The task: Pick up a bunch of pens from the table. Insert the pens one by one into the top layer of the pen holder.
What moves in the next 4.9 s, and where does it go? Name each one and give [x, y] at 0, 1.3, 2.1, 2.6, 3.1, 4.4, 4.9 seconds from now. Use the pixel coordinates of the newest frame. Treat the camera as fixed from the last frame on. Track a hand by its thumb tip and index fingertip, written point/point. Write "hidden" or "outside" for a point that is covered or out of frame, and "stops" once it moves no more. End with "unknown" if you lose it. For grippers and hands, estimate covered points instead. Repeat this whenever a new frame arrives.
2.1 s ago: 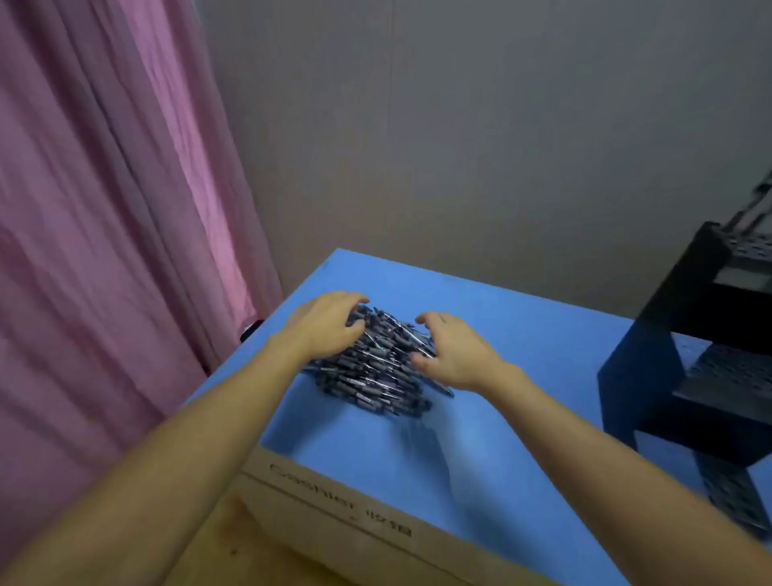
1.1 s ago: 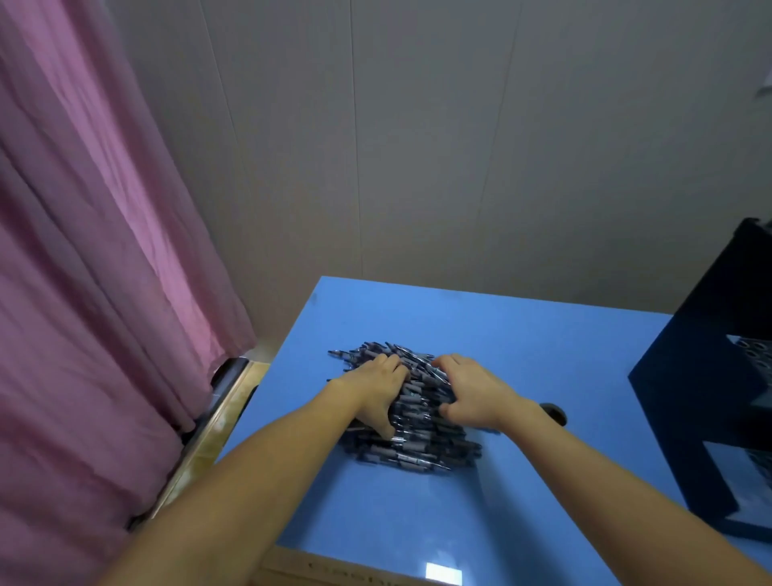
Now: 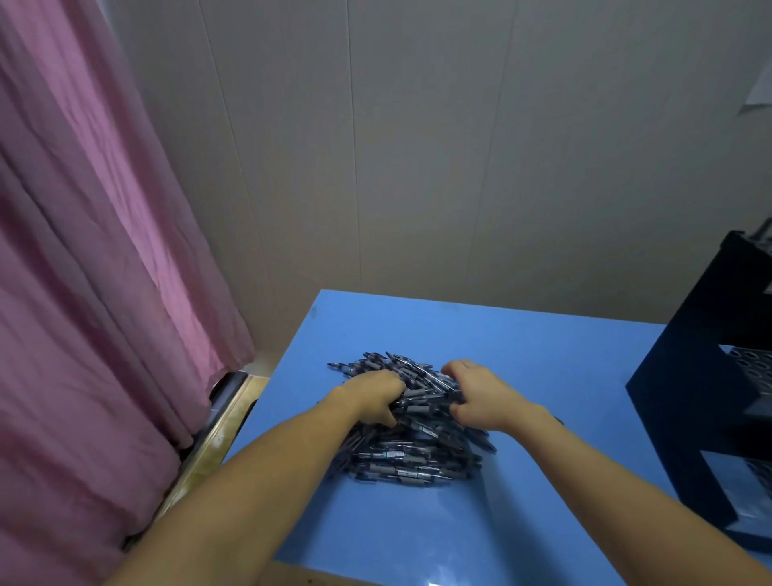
bunch of black pens: [392, 396] [460, 315] [723, 352] outside outside [721, 230] [723, 230]
left hand: [394, 422]/[390, 401] [454, 321]/[456, 313] [688, 356]/[694, 343] [753, 315]/[765, 300] outside [712, 235]/[699, 244] [719, 234]/[697, 241]
right hand: [455, 405]/[447, 371] [620, 366]/[610, 327] outside outside outside outside outside

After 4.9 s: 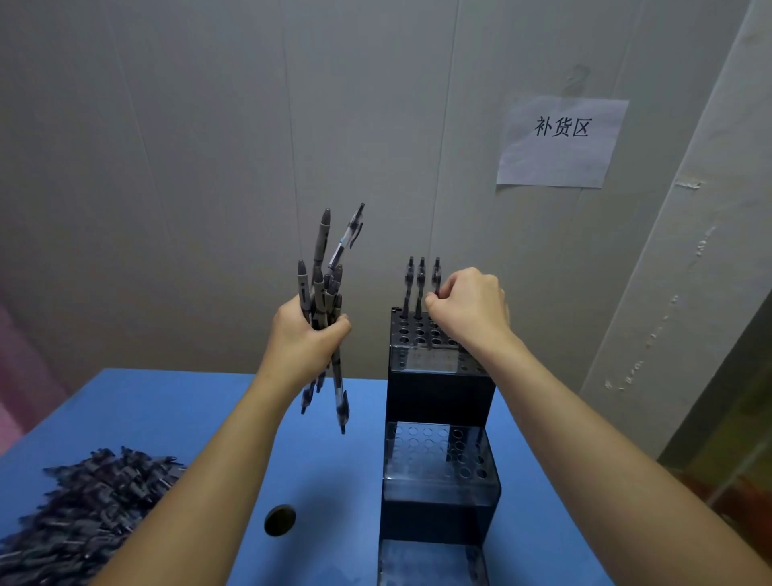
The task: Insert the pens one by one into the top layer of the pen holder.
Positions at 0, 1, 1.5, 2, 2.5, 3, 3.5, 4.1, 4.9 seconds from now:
bunch of black pens: [323, 317] [332, 322] [339, 326] [334, 327] [349, 331] [356, 330] [348, 341] [336, 334] [336, 337]
black gel pen: [341, 248] [449, 221] [467, 272] [455, 287] [481, 303] stops
black gel pen: [321, 251] [341, 253] [347, 258] [339, 261] [363, 265] [381, 265] [478, 225] [514, 282] [485, 277]
left hand: [342, 317]/[327, 323] [357, 326]/[344, 333] [362, 324]/[349, 331] [357, 327]/[344, 334] [372, 336]/[360, 339] [380, 340]/[373, 336] [371, 335]/[362, 340] [359, 323]/[353, 331] [358, 327]/[352, 333]
right hand: [436, 295]/[444, 309] [458, 196]/[455, 216] [463, 243]/[469, 260] [444, 287]/[464, 309] [368, 269]/[380, 262] [362, 279]/[364, 276] [465, 219]/[458, 225] [503, 296]/[509, 281] [471, 261]/[481, 275]

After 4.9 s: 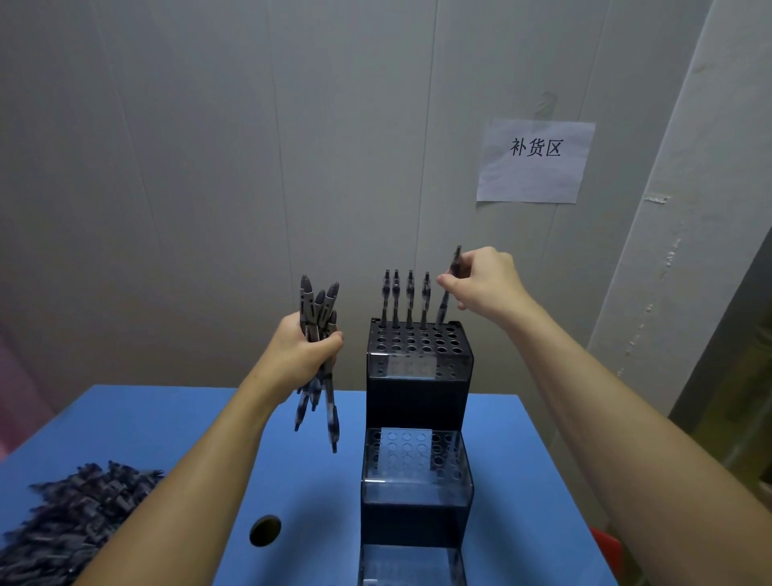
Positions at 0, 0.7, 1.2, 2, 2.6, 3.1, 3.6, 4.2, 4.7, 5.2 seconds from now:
bunch of black pens: [317, 346] [325, 342] [321, 302] [303, 298] [309, 315] [318, 314] [345, 309] [342, 310] [343, 310] [330, 283]
black gel pen: [450, 286] [441, 299] [440, 306] stops
black gel pen: hidden [337, 410] [357, 362] [473, 268] [460, 286] [454, 300] hidden hidden hidden hidden
black gel pen: hidden hidden hidden hidden hidden hidden hidden [363, 303] [372, 297] [353, 262]
left hand: [338, 336]/[332, 341] [346, 331]/[340, 337] [342, 289]/[341, 299] [321, 285]/[322, 295] [326, 306]/[329, 315] [336, 306]/[335, 313] [369, 297]/[366, 307] [374, 292]/[376, 302] [371, 293]/[371, 298] [349, 257]/[359, 274]
right hand: [443, 273]/[454, 285] [433, 275]/[448, 276] [345, 375]/[366, 373] [484, 256]/[482, 261] [449, 279]/[458, 276] [440, 302]/[465, 298] [363, 278]/[368, 274] [362, 280]/[373, 280] [377, 263]/[388, 267] [362, 300]/[373, 301]

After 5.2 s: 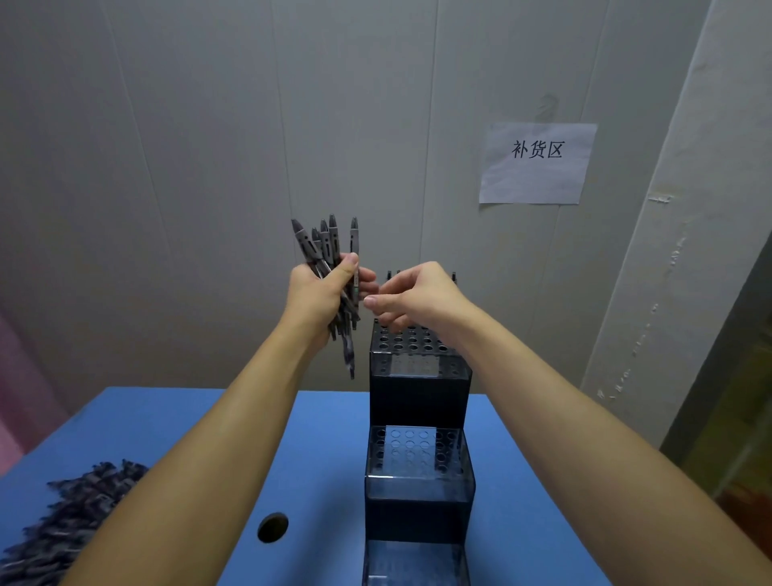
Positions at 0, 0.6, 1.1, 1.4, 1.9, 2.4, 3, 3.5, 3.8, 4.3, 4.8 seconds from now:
bunch of black pens: [333, 284] [346, 283] [292, 287] [288, 298] [265, 311] [275, 303] [292, 274] [289, 283] [291, 292] stops
black gel pen: [355, 263] [373, 265] [419, 256] [415, 268] [385, 288] [381, 300] stops
black gel pen: hidden hidden hidden hidden [293, 336] [303, 333] [338, 326] [423, 298] [415, 277] [399, 294] [393, 303]
left hand: [351, 259]/[361, 275] [368, 260]/[377, 270] [311, 261]/[319, 269] [305, 268]/[310, 278] [274, 276]/[271, 290] [290, 269]/[282, 283] [318, 244]/[307, 253] [314, 269]/[304, 279] [313, 278]/[305, 287] [317, 278]/[309, 288] [317, 268]/[309, 279]
right hand: [364, 300]/[375, 301] [368, 297]/[373, 301] [435, 270]/[435, 275] [420, 246]/[425, 263] [385, 269]/[400, 286] [374, 307]/[409, 316] [346, 345]/[360, 345] [417, 295]/[424, 285] [419, 262]/[427, 262] [405, 280]/[415, 291] [404, 311]/[418, 316]

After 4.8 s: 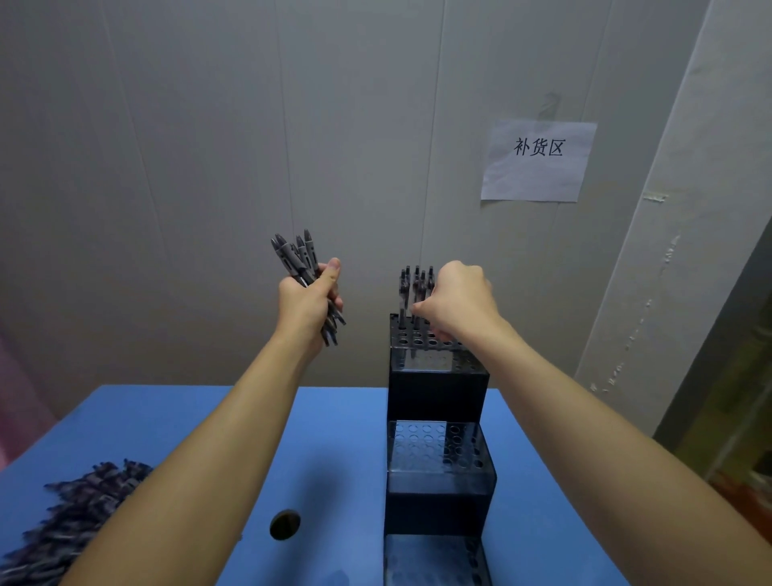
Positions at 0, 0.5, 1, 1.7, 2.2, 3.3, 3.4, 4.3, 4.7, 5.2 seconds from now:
bunch of black pens: [311, 286] [325, 276] [312, 281] [324, 291] [331, 292] [331, 303] [342, 304] [369, 303] [346, 297] [335, 304]
black gel pen: hidden [334, 276] [344, 297] [458, 263] [437, 288] [431, 297] stops
black gel pen: hidden hidden hidden [309, 274] [320, 278] [307, 286] [319, 287] [380, 300] [399, 298] [478, 279]
left hand: [335, 262]/[327, 274] [355, 247]/[347, 268] [331, 240]/[318, 268] [345, 261]/[336, 279] [356, 266]/[348, 281] [354, 273]/[344, 297] [367, 271]/[355, 295] [385, 273]/[385, 312] [340, 258]/[356, 285] [330, 275]/[345, 294]
right hand: [423, 306]/[438, 312] [351, 308]/[358, 315] [379, 324]/[388, 329] [468, 234]/[470, 238] [441, 257]/[445, 263] [449, 291]/[450, 295] [446, 303]/[445, 306] [398, 353]/[405, 347] [428, 337]/[436, 331] [490, 261]/[495, 262]

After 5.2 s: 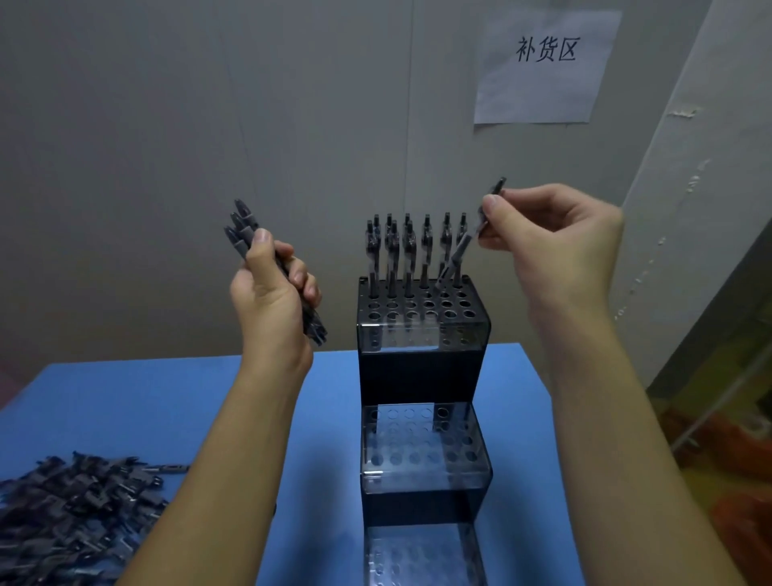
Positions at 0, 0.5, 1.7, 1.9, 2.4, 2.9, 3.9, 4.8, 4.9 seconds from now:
bunch of black pens: [276, 273] [283, 277] [266, 244] [264, 245] [234, 248] [265, 259] [275, 269] stops
black gel pen: [472, 232] [435, 234] [424, 255] stops
black gel pen: hidden hidden [282, 258] [281, 259] [335, 294] [492, 220] [445, 258] stops
left hand: [265, 233]/[289, 259] [265, 236]/[298, 262] [248, 196]/[281, 225] [246, 196]/[279, 225] [222, 200]/[248, 231] [288, 236]/[280, 260] [299, 246]/[307, 256] [294, 236]/[309, 248] [290, 229]/[306, 242]
right hand: [489, 204]/[495, 205] [441, 193]/[444, 198] [310, 310]/[323, 297] [313, 303]/[322, 300] [384, 326]/[399, 316] [504, 188]/[518, 174] [443, 232]/[457, 253] [441, 253]/[466, 275] [437, 260]/[474, 274]

